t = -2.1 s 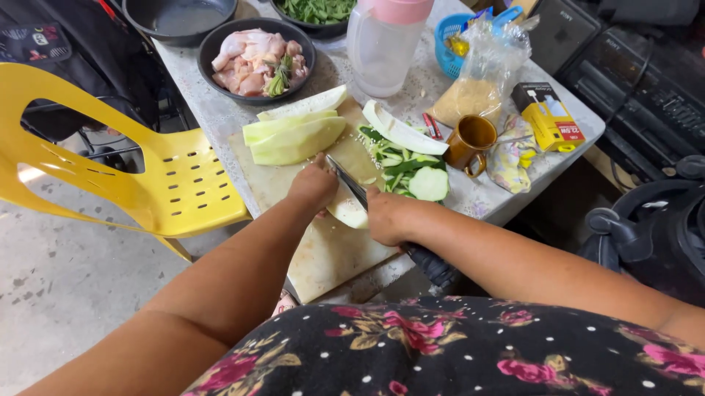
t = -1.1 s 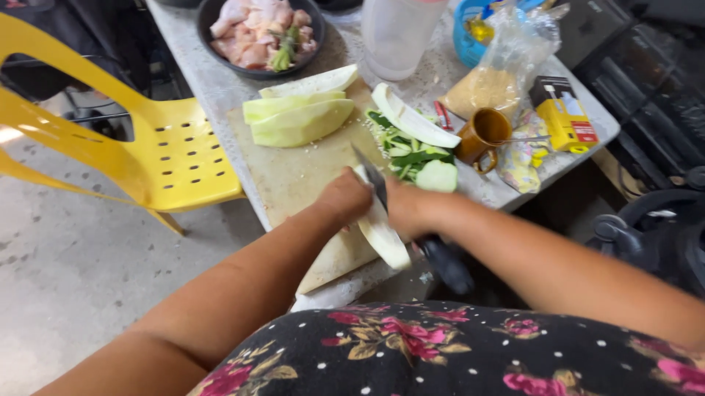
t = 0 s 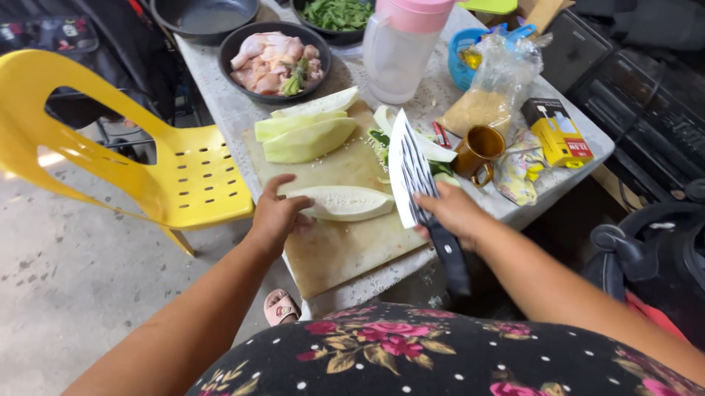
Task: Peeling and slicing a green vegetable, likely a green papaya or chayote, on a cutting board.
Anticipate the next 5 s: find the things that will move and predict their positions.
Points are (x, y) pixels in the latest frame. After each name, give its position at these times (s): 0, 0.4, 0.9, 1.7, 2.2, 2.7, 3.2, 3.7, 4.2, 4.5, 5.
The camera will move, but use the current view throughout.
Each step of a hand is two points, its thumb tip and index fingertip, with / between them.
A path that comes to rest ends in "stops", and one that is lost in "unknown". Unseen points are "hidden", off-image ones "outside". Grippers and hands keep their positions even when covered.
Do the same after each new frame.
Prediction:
large kitchen knife with black handle: (425, 200) (426, 218) (422, 219) (423, 220) (435, 233) (428, 235) (412, 234) (413, 249) (395, 250) (387, 252) (370, 252)
left hand: (308, 200)/(295, 178) (318, 194)/(316, 190) (320, 191)/(327, 185) (321, 193)/(327, 188) (319, 192)/(324, 187) (319, 190)/(324, 186) (318, 189)/(325, 186) (315, 189)/(321, 187) (315, 188)/(322, 185) (319, 182)/(326, 182) (322, 169)/(329, 174)
right hand: (415, 196)/(418, 200) (412, 210)/(419, 219) (407, 208)/(415, 218) (415, 209)/(418, 222) (424, 223)/(430, 237) (417, 228)/(420, 240) (399, 223)/(405, 240) (399, 235)/(408, 251) (386, 236)/(391, 257) (385, 239)/(399, 228) (368, 243)/(385, 216)

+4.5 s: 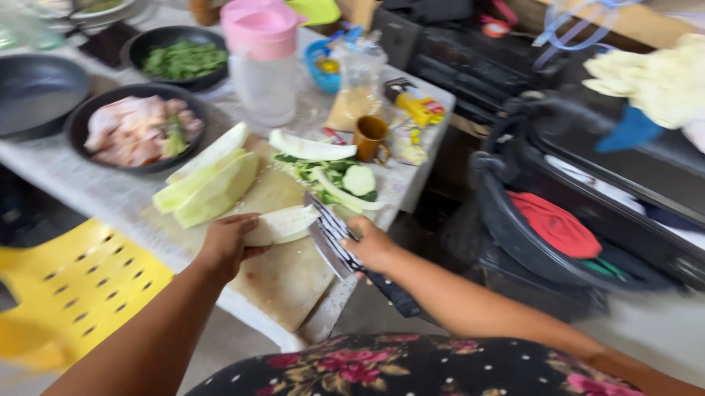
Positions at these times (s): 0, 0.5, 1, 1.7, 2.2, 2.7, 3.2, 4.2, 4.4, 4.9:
large kitchen knife with black handle: (347, 251) (334, 258) (331, 257) (338, 256) (341, 251) (339, 257) (336, 261) (336, 268) (334, 269) (333, 281)
left hand: (255, 220)/(260, 217) (253, 207)/(261, 208) (250, 204)/(261, 206) (252, 199)/(265, 205) (252, 201)/(265, 206) (253, 201)/(267, 206) (251, 203)/(265, 208) (250, 205)/(265, 208) (254, 205)/(265, 207) (266, 211)/(268, 207)
right hand: (340, 241)/(346, 226) (329, 251)/(331, 222) (326, 251)/(331, 221) (337, 248)/(341, 217) (339, 246)/(342, 214) (338, 250)/(343, 219) (331, 256)/(338, 224) (328, 259)/(336, 227) (325, 259)/(334, 227) (325, 269)/(332, 238)

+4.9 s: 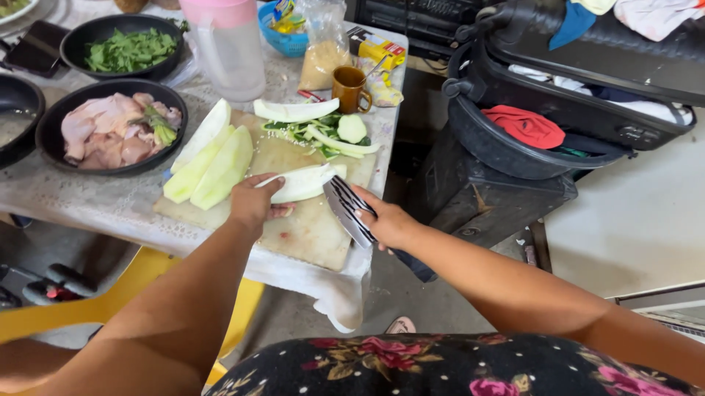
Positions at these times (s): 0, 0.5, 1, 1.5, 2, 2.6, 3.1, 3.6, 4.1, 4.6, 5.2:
large kitchen knife with black handle: (366, 223) (360, 207) (358, 200) (336, 206) (332, 216) (361, 206) (365, 201) (356, 198) (355, 188) (360, 182) (355, 210)
left hand: (283, 180)/(280, 177) (282, 180)/(280, 180) (281, 181)/(281, 183) (282, 182)/(282, 185) (282, 183)/(282, 186) (281, 183)/(282, 186) (283, 182)/(285, 185) (270, 177)/(279, 185) (264, 181)/(277, 182) (262, 185)/(282, 185) (272, 177)/(277, 186)
right hand: (357, 214)/(353, 187) (349, 196)/(346, 171) (351, 190)/(368, 194) (324, 192)/(343, 212) (321, 202)/(336, 220) (349, 192)/(364, 204) (355, 190)/(369, 203) (343, 186)/(360, 203) (347, 176)/(362, 190) (347, 175)/(362, 188) (334, 201)/(350, 220)

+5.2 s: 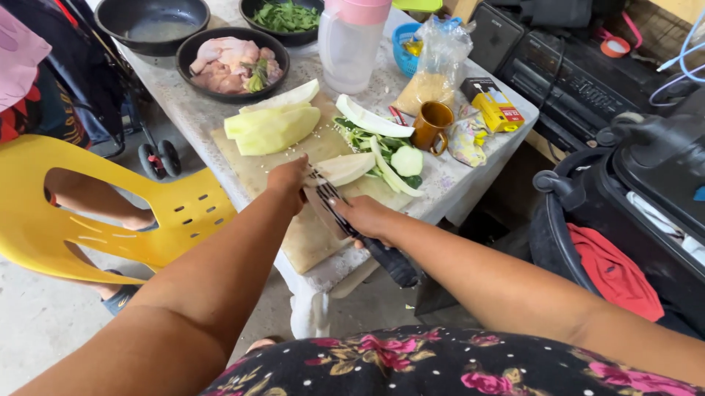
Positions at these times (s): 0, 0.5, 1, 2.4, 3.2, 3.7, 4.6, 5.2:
large kitchen knife with black handle: (347, 220) (365, 210) (377, 194) (354, 201) (339, 217) (369, 191) (364, 189) (359, 191)
left hand: (305, 153)/(307, 165) (314, 159)/(319, 169) (310, 163)/(316, 169) (306, 168)/(317, 167) (287, 130)/(329, 149) (318, 181)/(323, 164) (314, 181)/(320, 168) (307, 177)/(322, 162)
right hand: (332, 200)/(338, 227) (357, 189)/(362, 205) (372, 179)/(383, 193) (350, 185)/(357, 203) (325, 196)/(330, 219) (363, 172)/(371, 193) (352, 177)/(360, 195) (346, 179)/(357, 197)

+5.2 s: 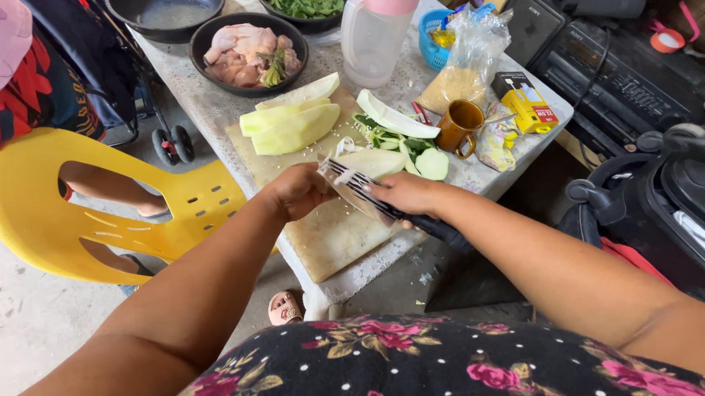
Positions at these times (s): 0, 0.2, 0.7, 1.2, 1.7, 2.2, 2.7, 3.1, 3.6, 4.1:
large kitchen knife with black handle: (381, 200) (391, 196) (366, 212) (439, 204) (411, 213) (409, 211) (434, 216) (417, 214) (410, 210) (406, 207)
peeled green papaya wedge: (367, 165) (358, 168) (361, 167) (357, 171) (359, 171) (362, 172) (351, 153) (381, 90) (396, 90) (395, 91)
left hand: (327, 184)/(343, 168) (309, 138)/(342, 165) (286, 130)/(345, 155) (327, 164)/(330, 163) (329, 163)/(331, 164) (331, 161)/(334, 167) (316, 133)/(320, 137) (358, 75)/(359, 81) (381, 99)/(357, 75) (378, 104)/(363, 92)
right hand: (369, 188)/(378, 207) (379, 182)/(392, 200) (352, 196)/(357, 215) (429, 195)/(446, 209) (403, 207)/(416, 215) (399, 205)/(411, 217) (424, 189)/(423, 216) (415, 188)/(412, 216) (405, 191)/(405, 220) (403, 186)/(395, 217)

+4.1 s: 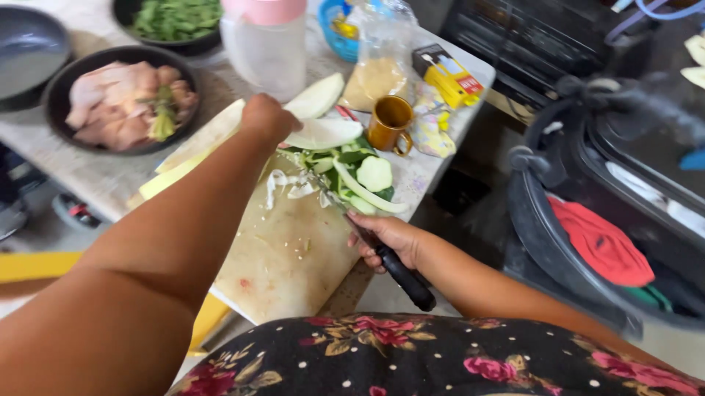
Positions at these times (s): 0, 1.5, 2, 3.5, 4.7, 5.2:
large kitchen knife with black handle: (361, 231) (374, 217) (356, 220) (365, 215) (377, 225) (375, 228)
peeled green papaya wedge: (322, 134) (291, 244) (340, 238) (282, 248) (302, 247) (300, 247)
left hand: (301, 127)/(282, 117) (251, 246)/(247, 238) (328, 184)/(306, 172) (248, 258)/(247, 254) (270, 253)/(262, 254) (271, 253)/(265, 254)
right hand: (352, 211)/(353, 243) (356, 212)/(368, 223) (373, 221)/(358, 206) (348, 208)/(360, 219) (363, 220)/(379, 228) (357, 224)/(373, 233)

